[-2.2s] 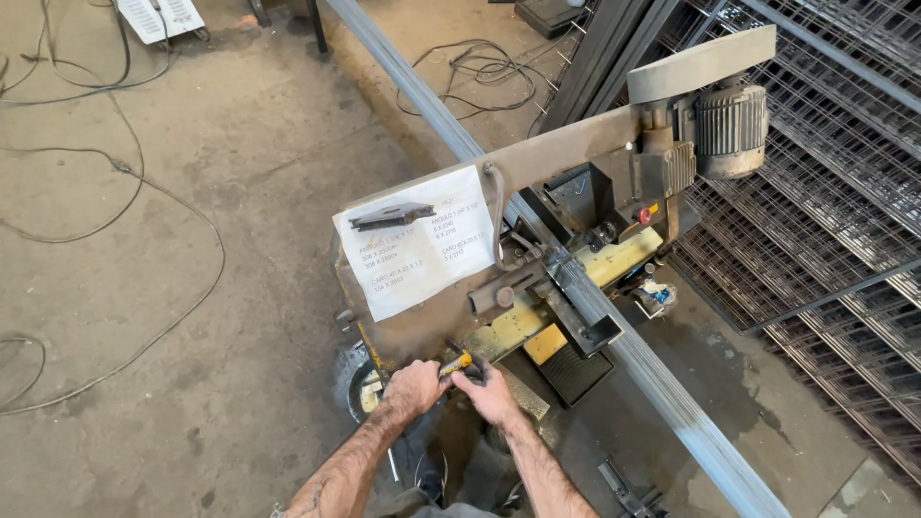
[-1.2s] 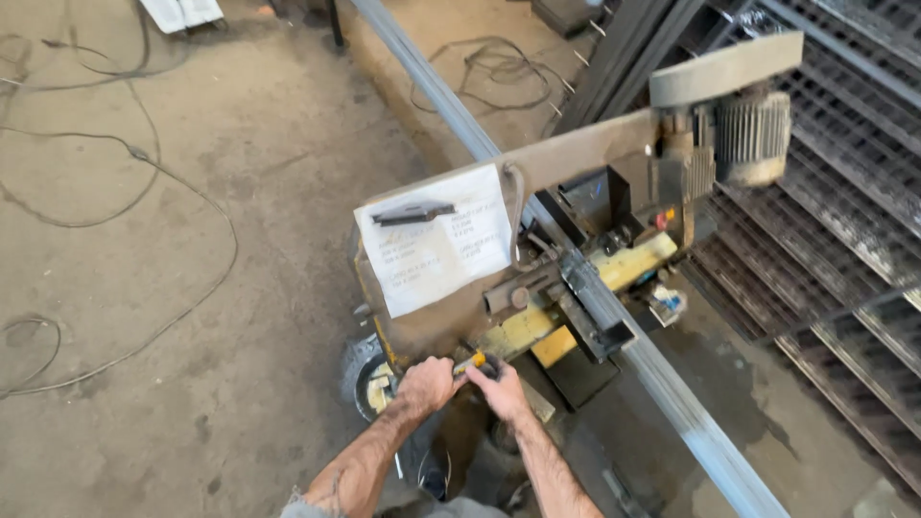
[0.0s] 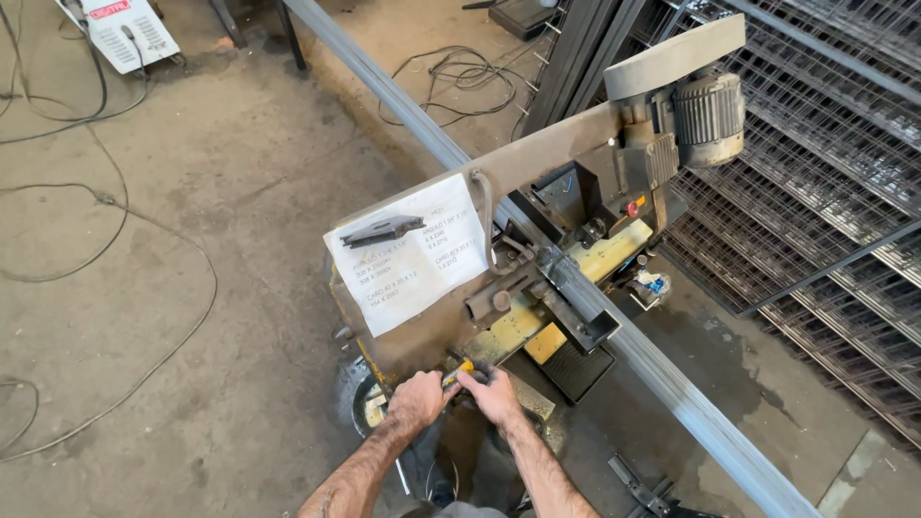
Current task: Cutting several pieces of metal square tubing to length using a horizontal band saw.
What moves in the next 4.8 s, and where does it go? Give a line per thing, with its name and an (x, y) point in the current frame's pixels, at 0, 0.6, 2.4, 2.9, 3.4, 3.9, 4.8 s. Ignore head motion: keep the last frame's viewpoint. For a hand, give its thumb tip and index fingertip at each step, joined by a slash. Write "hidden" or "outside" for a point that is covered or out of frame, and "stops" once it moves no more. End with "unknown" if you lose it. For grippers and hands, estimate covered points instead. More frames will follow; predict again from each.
band saw arm with motor and yellow handle: (492, 204) (490, 204) (486, 222) (486, 223) (473, 207) stops
right hand: (460, 373)/(463, 367) (459, 371)/(460, 368) (453, 372)/(440, 373) (449, 380)/(435, 391) (444, 370)/(431, 390) (448, 370)/(432, 390) (440, 370)/(428, 389)

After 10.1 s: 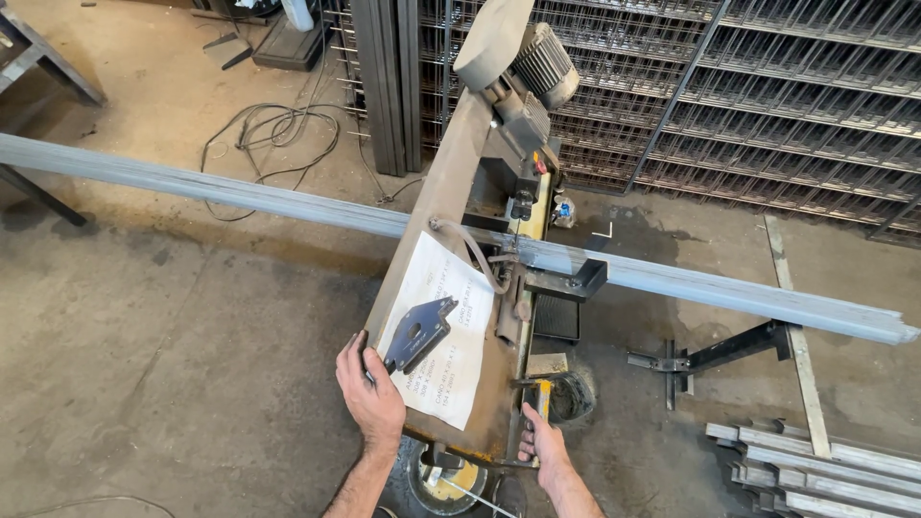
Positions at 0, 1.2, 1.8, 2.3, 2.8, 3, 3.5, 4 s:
band saw arm with motor and yellow handle: (453, 245) (453, 245) (450, 250) (462, 227) (445, 237) stops
left hand: (371, 350)/(364, 332) (371, 350)/(363, 333) (358, 372)/(338, 351) (556, 429)/(532, 413) (551, 408)/(537, 411) (565, 308)/(554, 303) (520, 263)/(503, 250) (521, 264)/(511, 261)
right hand: (524, 406)/(529, 425) (524, 407)/(528, 426) (549, 395)/(542, 400) (563, 392)/(562, 392) (580, 375)/(576, 363) (640, 329)/(635, 322) unknown

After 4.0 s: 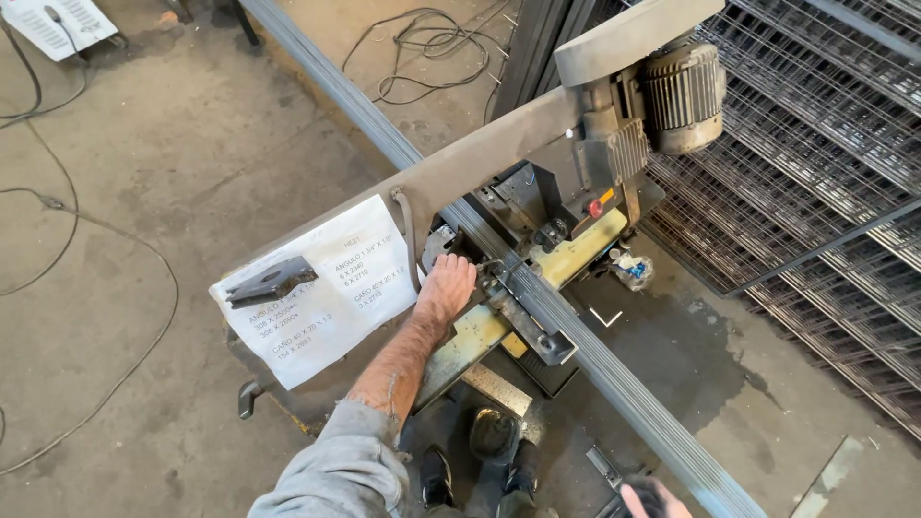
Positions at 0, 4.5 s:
left hand: (467, 283)/(461, 274) (368, 366)/(360, 344)
right hand: (625, 487)/(631, 480) outside

